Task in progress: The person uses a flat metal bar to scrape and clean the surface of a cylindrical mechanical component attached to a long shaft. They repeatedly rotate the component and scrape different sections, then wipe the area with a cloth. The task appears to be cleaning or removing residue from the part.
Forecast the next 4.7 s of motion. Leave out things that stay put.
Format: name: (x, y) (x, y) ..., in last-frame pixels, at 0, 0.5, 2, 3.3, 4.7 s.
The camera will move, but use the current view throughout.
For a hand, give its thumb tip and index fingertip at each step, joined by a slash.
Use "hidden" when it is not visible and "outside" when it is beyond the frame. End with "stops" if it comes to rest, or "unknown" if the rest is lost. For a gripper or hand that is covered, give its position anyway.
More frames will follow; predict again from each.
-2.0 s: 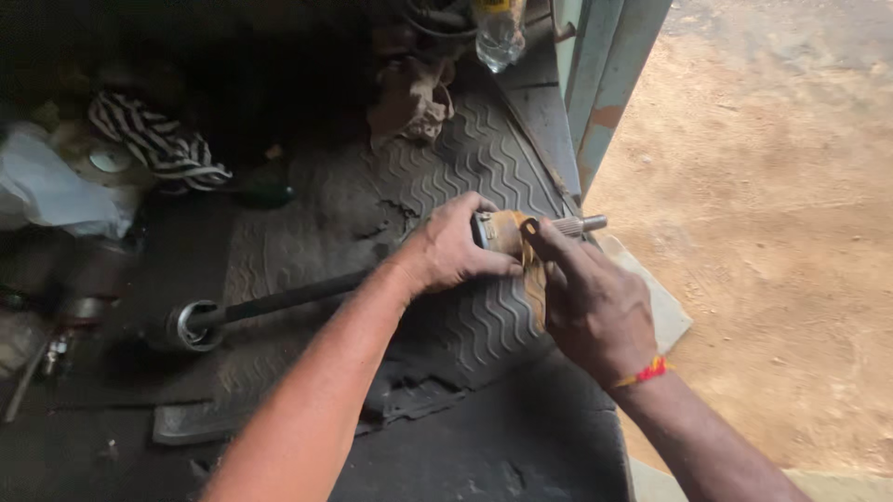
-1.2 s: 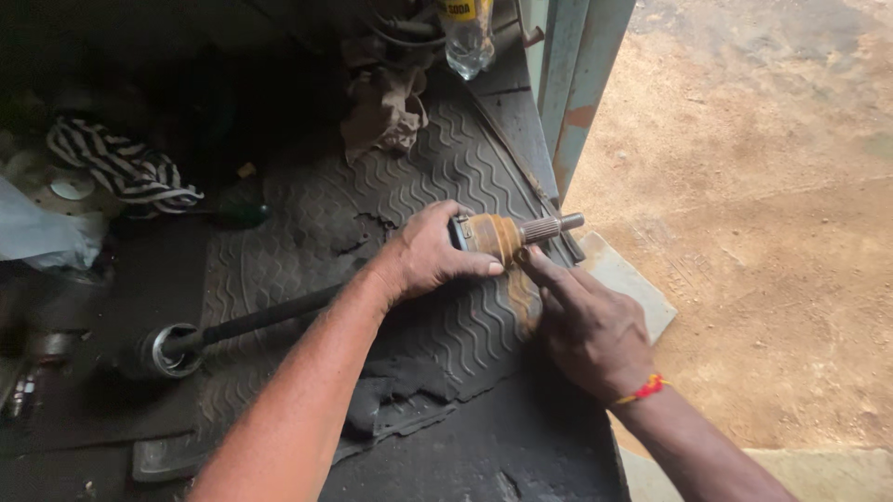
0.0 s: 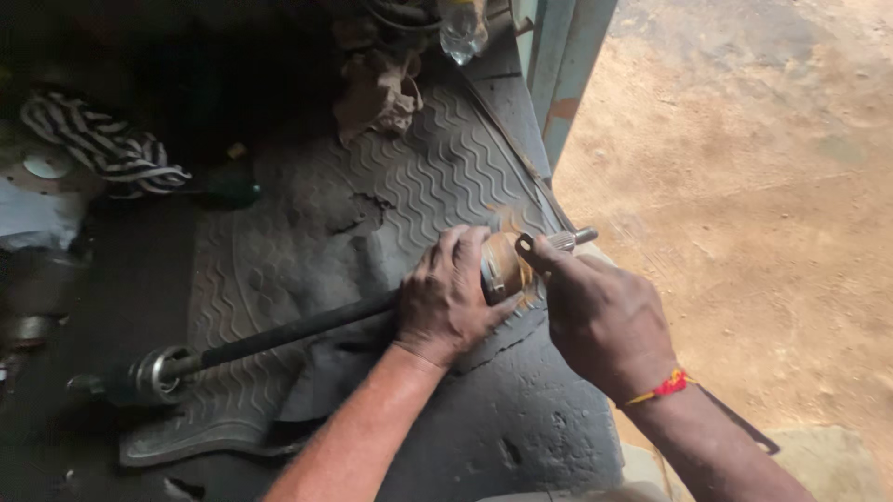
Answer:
drive shaft with rusty CV joint: (349, 312) (349, 313) (329, 321) (334, 321) (331, 310)
flat dark metal bar with end holes: (527, 247) (524, 240) (522, 255) (512, 266) (494, 224)
left hand: (526, 297)/(486, 227) (525, 297)/(482, 230) (512, 295)/(473, 227) (512, 301)/(483, 237) (503, 290)/(474, 221)
right hand: (555, 273)/(529, 243) (549, 271)/(530, 235) (541, 283)/(532, 243) (538, 300)/(522, 258) (520, 248)/(500, 229)

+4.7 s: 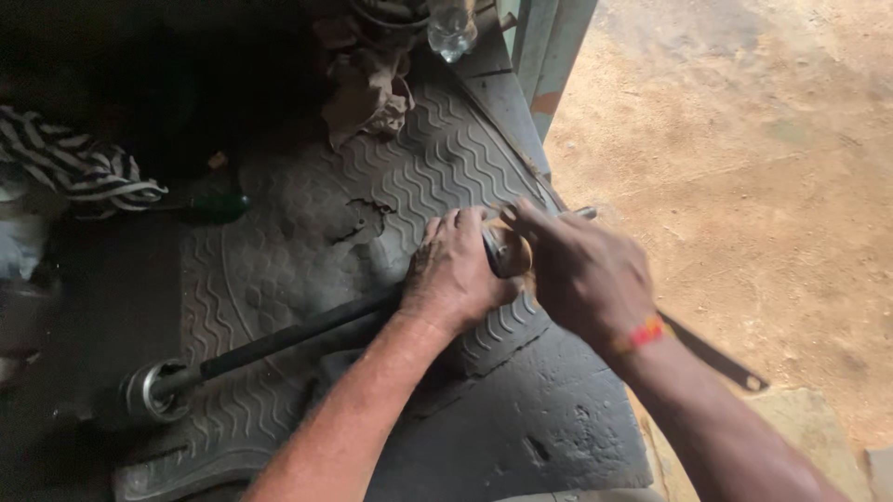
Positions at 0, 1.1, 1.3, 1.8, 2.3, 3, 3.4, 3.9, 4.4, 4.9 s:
drive shaft with rusty CV joint: (346, 312) (329, 310) (328, 308) (334, 309) (312, 307) (350, 300) stops
flat dark metal bar with end holes: (511, 215) (526, 240) (515, 222) (524, 245) (553, 259) (549, 236) (542, 227) (586, 237) (542, 220) (578, 268)
left hand: (522, 281)/(488, 212) (513, 289)/(486, 210) (512, 284)/(486, 208) (512, 282)/(482, 209) (506, 281)/(482, 189) (509, 297)/(483, 216) (510, 296)/(489, 216) (504, 293)/(488, 214) (513, 296)/(498, 217) (510, 296)/(489, 213)
right hand: (540, 238)/(517, 220) (553, 269)/(534, 234) (544, 254)/(527, 216) (549, 272)/(529, 234) (575, 290)/(569, 251) (570, 266)/(560, 225) (566, 251)/(541, 225) (608, 265)/(593, 228) (575, 251)/(546, 225) (598, 291)/(596, 249)

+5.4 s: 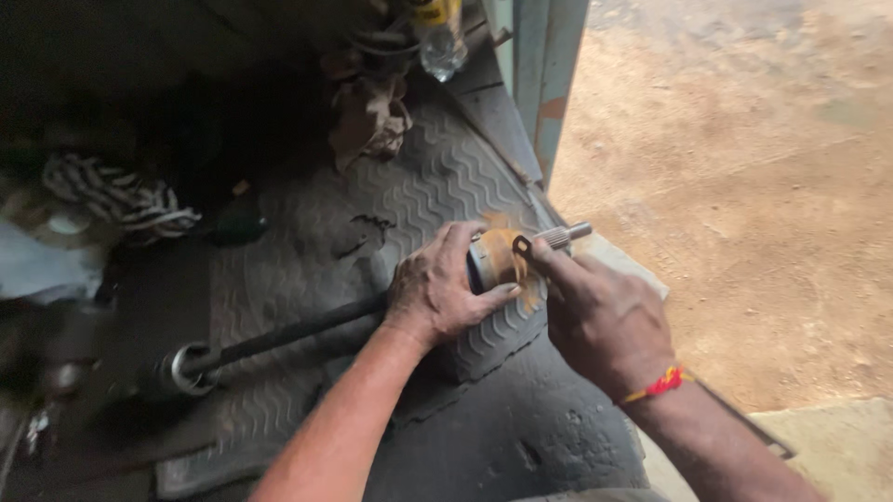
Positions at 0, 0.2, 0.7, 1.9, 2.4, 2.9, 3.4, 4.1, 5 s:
drive shaft with rusty CV joint: (352, 311) (356, 312) (345, 314) (326, 309) (322, 312) (328, 312) (327, 315) (328, 307) (313, 293)
flat dark metal bar with end holes: (523, 248) (514, 222) (520, 246) (503, 238) (479, 213) (481, 212) (480, 222) (494, 218) (500, 216)
left hand: (514, 287)/(479, 225) (516, 292)/(483, 232) (513, 293)/(479, 230) (507, 288)/(470, 222) (500, 286)/(469, 221) (499, 286)/(469, 226) (495, 290)/(466, 226) (496, 281)/(469, 223) (474, 210)/(469, 203)
right hand: (552, 284)/(531, 245) (532, 249)/(519, 226) (556, 289)/(530, 247) (530, 279)/(511, 237) (512, 246)/(477, 209) (507, 239)/(485, 217) (513, 252)/(485, 223) (519, 255)/(505, 219) (528, 257)/(508, 212)

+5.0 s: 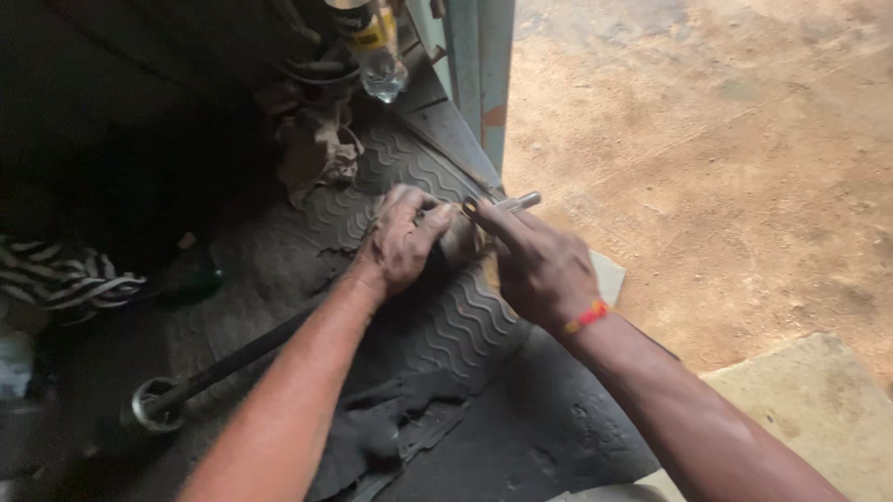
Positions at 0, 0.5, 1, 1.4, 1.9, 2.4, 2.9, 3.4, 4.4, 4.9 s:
drive shaft with rusty CV joint: (296, 325) (309, 309) (313, 317) (315, 306) (303, 294) (310, 285) (304, 281) (295, 318) (314, 297) (313, 291)
flat dark metal bar with end holes: (472, 209) (524, 248) (468, 207) (473, 218) (452, 182) (461, 185) (460, 199) (520, 227) (484, 226) (478, 223)
left hand: (444, 212)/(436, 207) (471, 276)/(437, 206) (472, 271)/(440, 214) (459, 250)/(432, 209) (444, 210)/(429, 204) (433, 194)/(429, 194) (427, 190)/(428, 194) (470, 269)/(442, 210) (470, 265)/(437, 216) (469, 251)/(444, 217)
right hand: (506, 244)/(479, 204) (551, 281)/(537, 244) (480, 241)/(467, 206) (492, 241)/(474, 216) (475, 208)/(457, 181) (490, 224)/(467, 187) (491, 230)/(465, 194) (540, 248)/(524, 217) (509, 257)/(491, 222) (501, 250)/(481, 219)

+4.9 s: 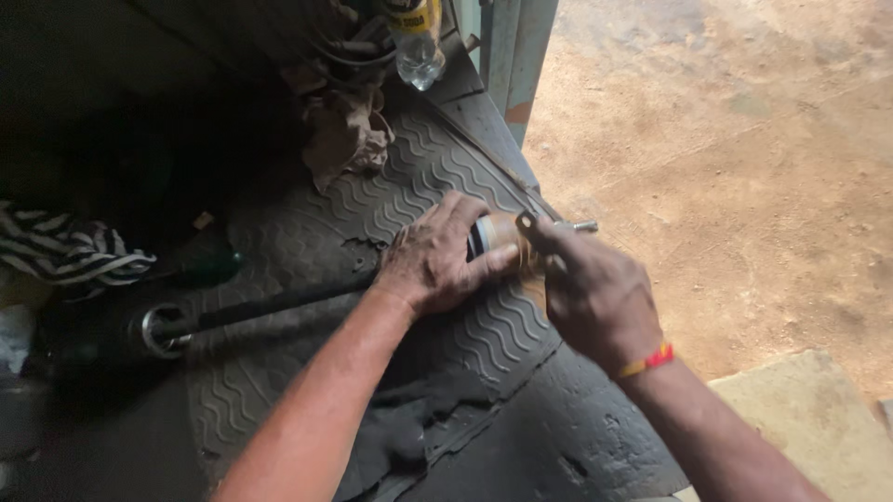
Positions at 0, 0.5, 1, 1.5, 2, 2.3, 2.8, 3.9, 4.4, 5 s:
drive shaft with rusty CV joint: (346, 284) (344, 281) (331, 267) (337, 269) (338, 271) (338, 263) (343, 270) (343, 275) (345, 283) (349, 288)
flat dark metal bar with end holes: (527, 223) (517, 208) (514, 200) (505, 185) (499, 214) (492, 198) (518, 211) (496, 198) (492, 205) (498, 216)
left hand: (513, 252)/(483, 215) (492, 214)/(478, 205) (480, 184)/(473, 195) (482, 187)/(469, 204) (471, 182)/(461, 200) (474, 185)/(462, 199) (473, 195)/(461, 204) (489, 224)/(467, 204) (499, 236)/(468, 202) (504, 287)/(474, 202)
right hand: (550, 253)/(531, 219) (540, 245)/(522, 199) (541, 237)/(524, 201) (525, 214)/(509, 180) (523, 240)/(500, 203) (522, 226)/(495, 194) (536, 234)/(516, 207) (512, 230)/(497, 200) (507, 249)/(500, 210) (529, 254)/(502, 217)

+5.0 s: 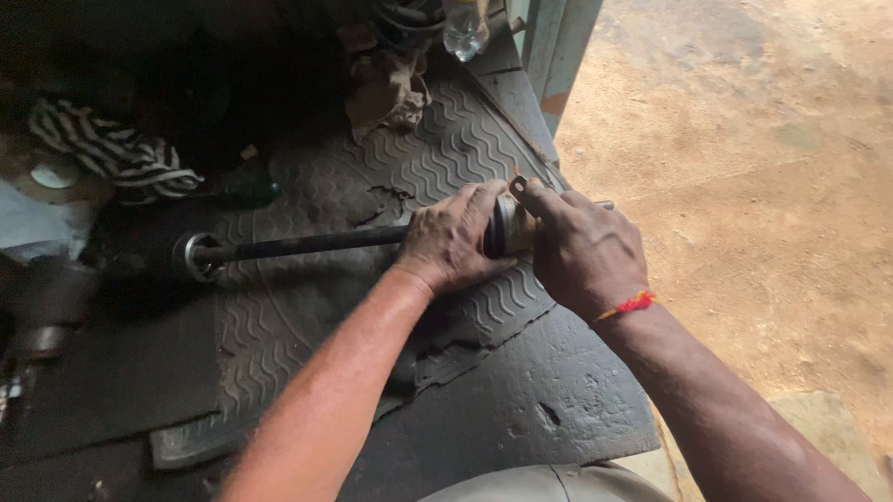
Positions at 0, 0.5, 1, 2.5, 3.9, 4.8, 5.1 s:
drive shaft with rusty CV joint: (374, 237) (369, 239) (368, 231) (371, 229) (367, 229) (372, 214) (379, 217)
flat dark metal bar with end holes: (520, 188) (515, 189) (528, 196) (520, 186) (591, 270) (603, 302) (599, 272)
left hand: (515, 261)/(500, 177) (510, 251)/(487, 175) (514, 241)/(484, 166) (514, 232)/(480, 165) (511, 234)/(495, 173) (503, 189)/(487, 162) (499, 164)/(490, 163)
right hand: (543, 228)/(524, 190) (540, 221)/(519, 180) (543, 223)/(539, 183) (542, 213)/(521, 175) (516, 183)/(510, 149) (555, 212)/(549, 170) (545, 184)/(538, 149)

